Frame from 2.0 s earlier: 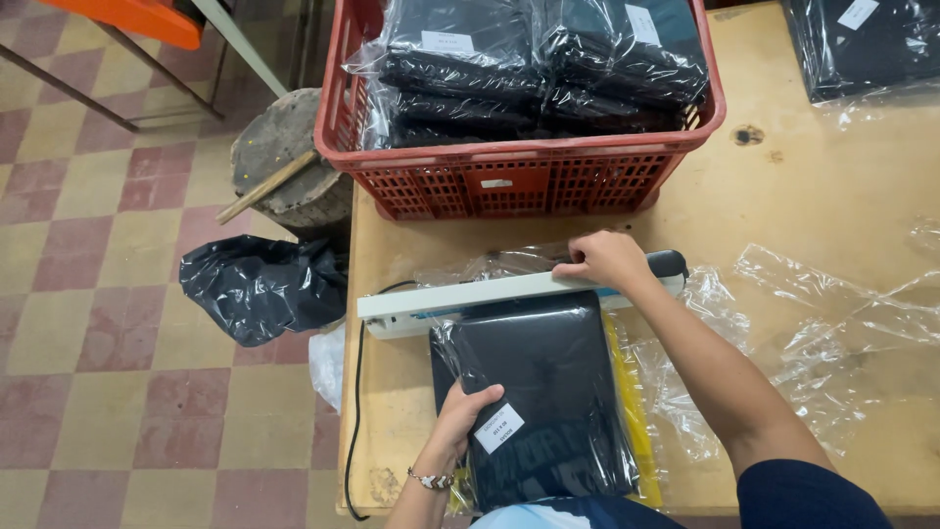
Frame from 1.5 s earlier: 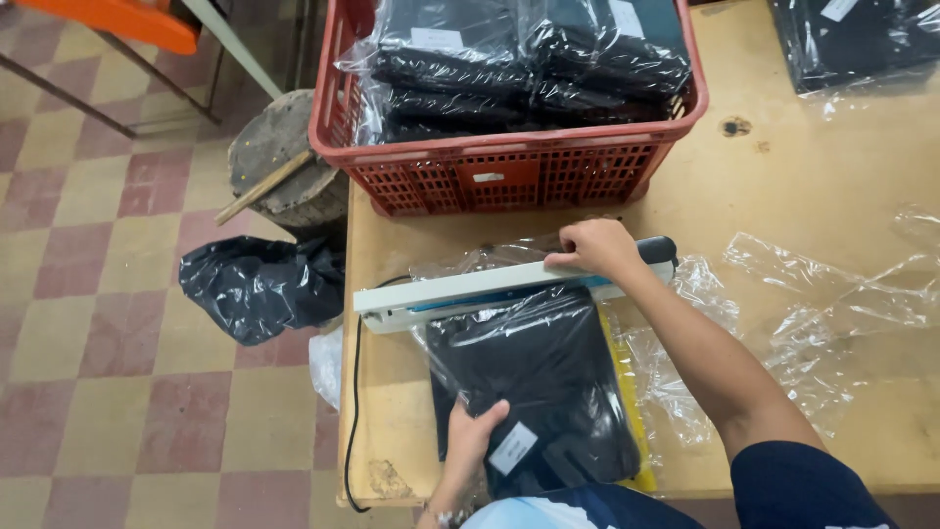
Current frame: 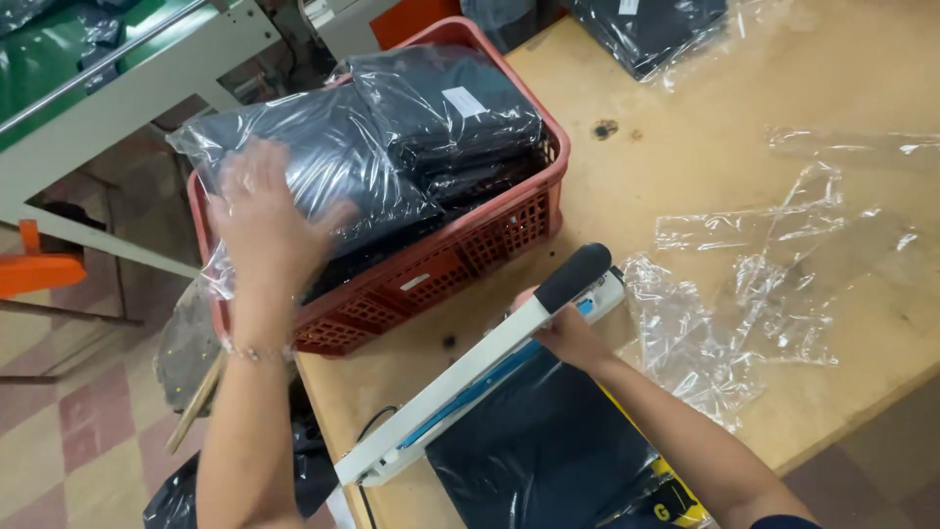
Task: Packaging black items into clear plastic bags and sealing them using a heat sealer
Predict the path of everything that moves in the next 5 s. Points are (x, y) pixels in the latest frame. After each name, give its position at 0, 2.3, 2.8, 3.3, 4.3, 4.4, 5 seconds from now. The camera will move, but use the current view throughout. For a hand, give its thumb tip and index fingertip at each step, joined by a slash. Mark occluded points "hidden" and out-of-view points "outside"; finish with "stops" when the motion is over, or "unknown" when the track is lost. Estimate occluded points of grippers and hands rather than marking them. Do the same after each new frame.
black pack in clear bag with white label: (308, 169) (316, 194) stops
black pack in clear bag with white label: (649, 26) outside outside outside (579, 476) (570, 472) (572, 479)
right hand: (526, 328)/(531, 325) outside outside unknown

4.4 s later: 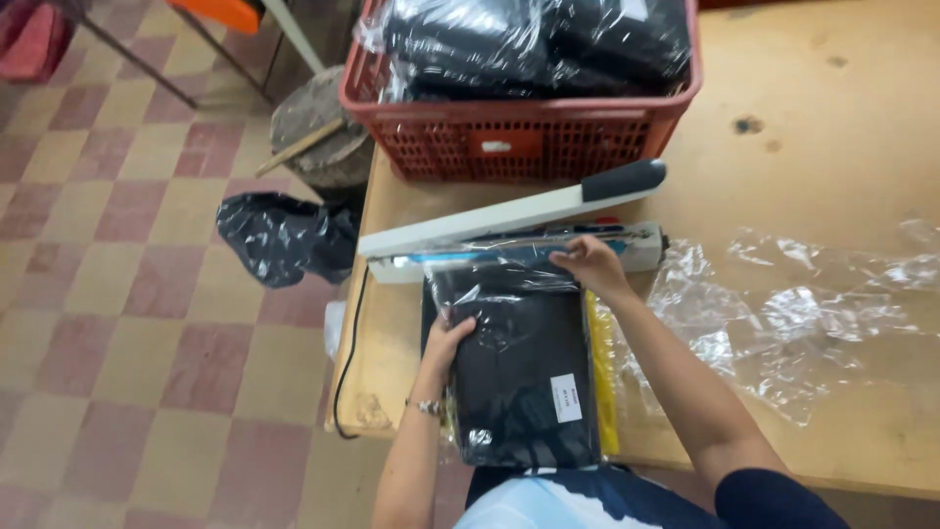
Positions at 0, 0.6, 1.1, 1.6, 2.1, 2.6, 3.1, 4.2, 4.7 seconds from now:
black pack in clear bag with white label: (521, 370) (515, 368) (510, 361) (519, 359) (519, 362) (520, 359) (512, 356) (500, 343) (507, 348)
left hand: (481, 315)/(463, 301) (426, 262)/(432, 263) (392, 216)/(386, 213) (438, 234)/(436, 235) (433, 237)/(434, 235) (429, 235)/(429, 238) (420, 235)/(422, 231) (481, 231)/(478, 228) (485, 235)/(485, 234)
right hand: (550, 259)/(566, 250) (568, 237)/(578, 241) (583, 236)/(595, 235) (583, 247)/(605, 235) (581, 240)/(601, 229) (579, 226)/(594, 221) (595, 209)/(599, 201) (606, 185)/(608, 196) (524, 210)/(552, 207)

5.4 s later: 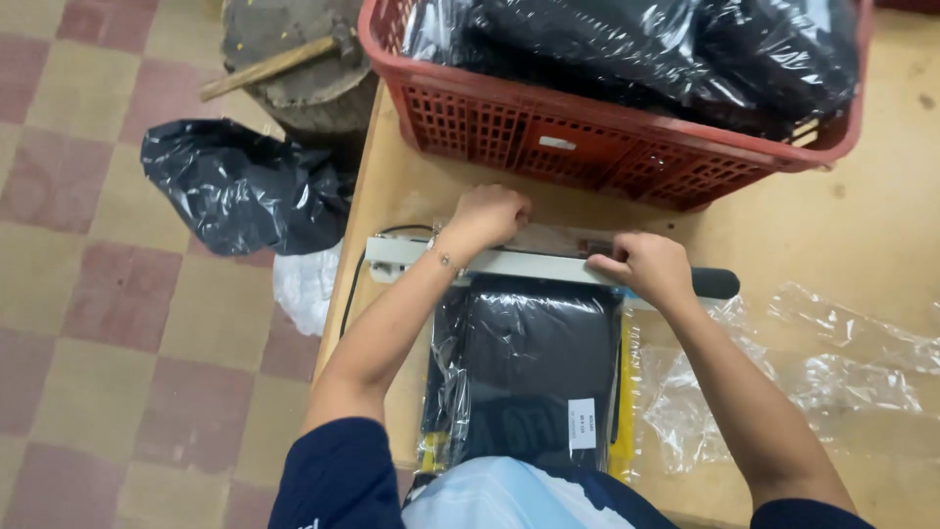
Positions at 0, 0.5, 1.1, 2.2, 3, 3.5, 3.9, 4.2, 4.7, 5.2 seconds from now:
black pack in clear bag with white label: (532, 375) (538, 379) (545, 387) (547, 387) (547, 393) (543, 395) (546, 405) (542, 407) (547, 414) (553, 416)
left hand: (522, 228)/(521, 222) (485, 386)/(444, 358) (520, 387)/(471, 350) (509, 376)/(483, 351) (515, 375)/(489, 348) (503, 373)/(485, 356) (505, 372)/(490, 357) (504, 372)/(488, 358) (500, 371)/(495, 357) (500, 374)/(496, 355)

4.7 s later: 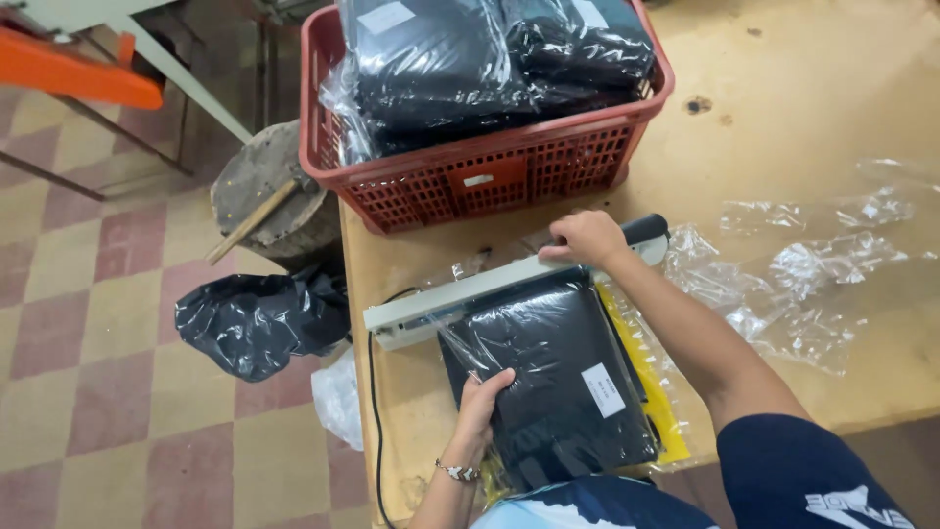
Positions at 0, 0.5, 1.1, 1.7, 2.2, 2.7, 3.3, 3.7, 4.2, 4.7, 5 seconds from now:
black pack in clear bag with white label: (555, 382) (560, 382) (554, 390) (540, 355) (622, 330) (697, 307) (747, 125) (683, 127) (701, 123) stops
clear plastic offcut strip: hidden hidden hidden hidden hidden hidden (526, 258) (526, 258) (522, 269) (501, 401) (626, 462)
left hand: (513, 373)/(506, 364) (515, 375)/(508, 363) (524, 413)/(501, 384) unknown
right hand: (538, 255)/(567, 246) (538, 250)/(565, 241) (527, 287)/(521, 268) (631, 369)/(636, 327) unknown

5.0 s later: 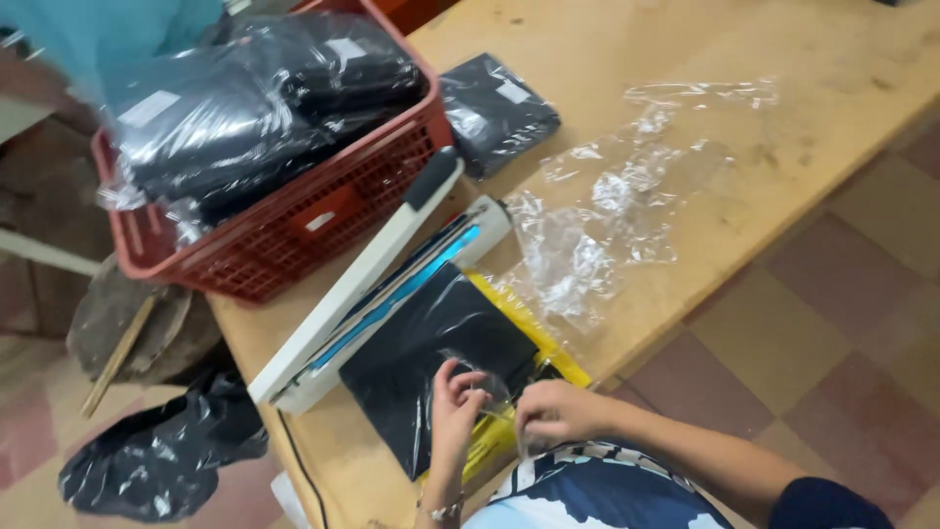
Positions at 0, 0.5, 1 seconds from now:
clear plastic offcut strip: (502, 404) (584, 261) (590, 228)
long clear plastic scrap: (702, 93) (702, 93) (665, 100)
left hand: (481, 391)/(458, 360) (595, 317)/(566, 281) (603, 284)/(538, 251)
right hand: (523, 427)/(523, 430) (593, 280)/(587, 268) (690, 104)/(712, 82)

